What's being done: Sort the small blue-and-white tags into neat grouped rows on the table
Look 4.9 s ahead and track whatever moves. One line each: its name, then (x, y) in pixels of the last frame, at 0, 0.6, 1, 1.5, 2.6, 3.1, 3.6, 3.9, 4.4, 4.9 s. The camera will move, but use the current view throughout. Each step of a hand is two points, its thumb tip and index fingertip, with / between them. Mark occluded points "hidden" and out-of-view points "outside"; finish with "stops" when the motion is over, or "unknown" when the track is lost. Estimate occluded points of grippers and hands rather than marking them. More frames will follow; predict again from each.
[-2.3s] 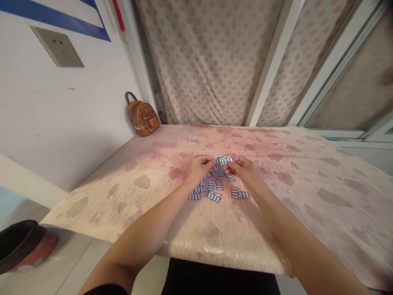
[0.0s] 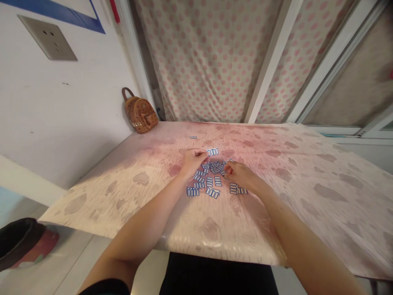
small stack of blue-and-white tags: (213, 152) (213, 152) (216, 156) (217, 151) (219, 158) (222, 159) (223, 160) (223, 159) (222, 157) (214, 153)
blue-and-white tag: (222, 172) (221, 173) (220, 167) (214, 167) hidden hidden hidden hidden hidden hidden
left hand: (209, 153)/(210, 155) (209, 153)/(210, 155) (210, 157)/(212, 160) (210, 153)/(212, 154) (212, 158)/(215, 159) (218, 159)/(218, 161) (220, 160)/(220, 162) (219, 160)/(219, 161) (218, 158)/(219, 161) (209, 154)/(210, 155)
right hand: (227, 175)/(225, 173) (225, 176)/(227, 176) (226, 170)/(227, 174) (215, 166)/(220, 172) (232, 158)/(231, 162) (232, 159)/(231, 162) (232, 159)/(230, 161) (230, 158)/(230, 158) (225, 161)/(220, 154) (239, 162)/(231, 157)

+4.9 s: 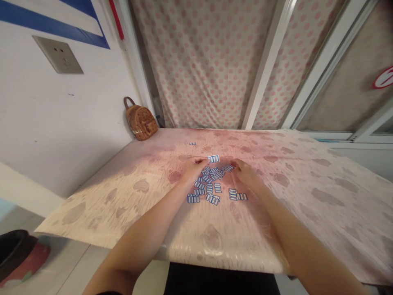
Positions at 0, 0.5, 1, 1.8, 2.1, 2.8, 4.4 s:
small stack of blue-and-white tags: (214, 159) (214, 160) (215, 160) (220, 163) (220, 164) (220, 163) (192, 146)
left hand: (209, 160)/(210, 161) (209, 161)/(211, 162) (209, 162)/(211, 162) (214, 164)/(216, 165) (216, 165)/(217, 165) (215, 164)/(217, 165) (190, 147)/(187, 148)
right hand: (238, 168)/(230, 163) (229, 169)/(232, 166) (234, 162)/(233, 162) (226, 164)/(227, 167) (225, 164)/(227, 167) (222, 168)/(220, 154) (226, 163)/(222, 168)

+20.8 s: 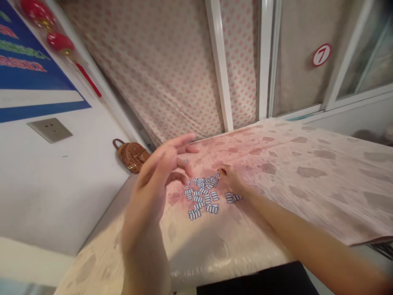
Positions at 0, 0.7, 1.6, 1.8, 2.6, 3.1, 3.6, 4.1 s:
blue-and-white tag: (217, 176) (217, 176) (217, 176) (217, 176) (217, 176) (207, 170) (203, 172) (203, 172)
left hand: (179, 152)/(191, 141) (185, 165)/(188, 159) (167, 155)/(185, 148) (166, 156)/(186, 148) (197, 177)/(196, 180) (208, 173)/(207, 164) (207, 171)/(208, 174) (205, 170)/(207, 173)

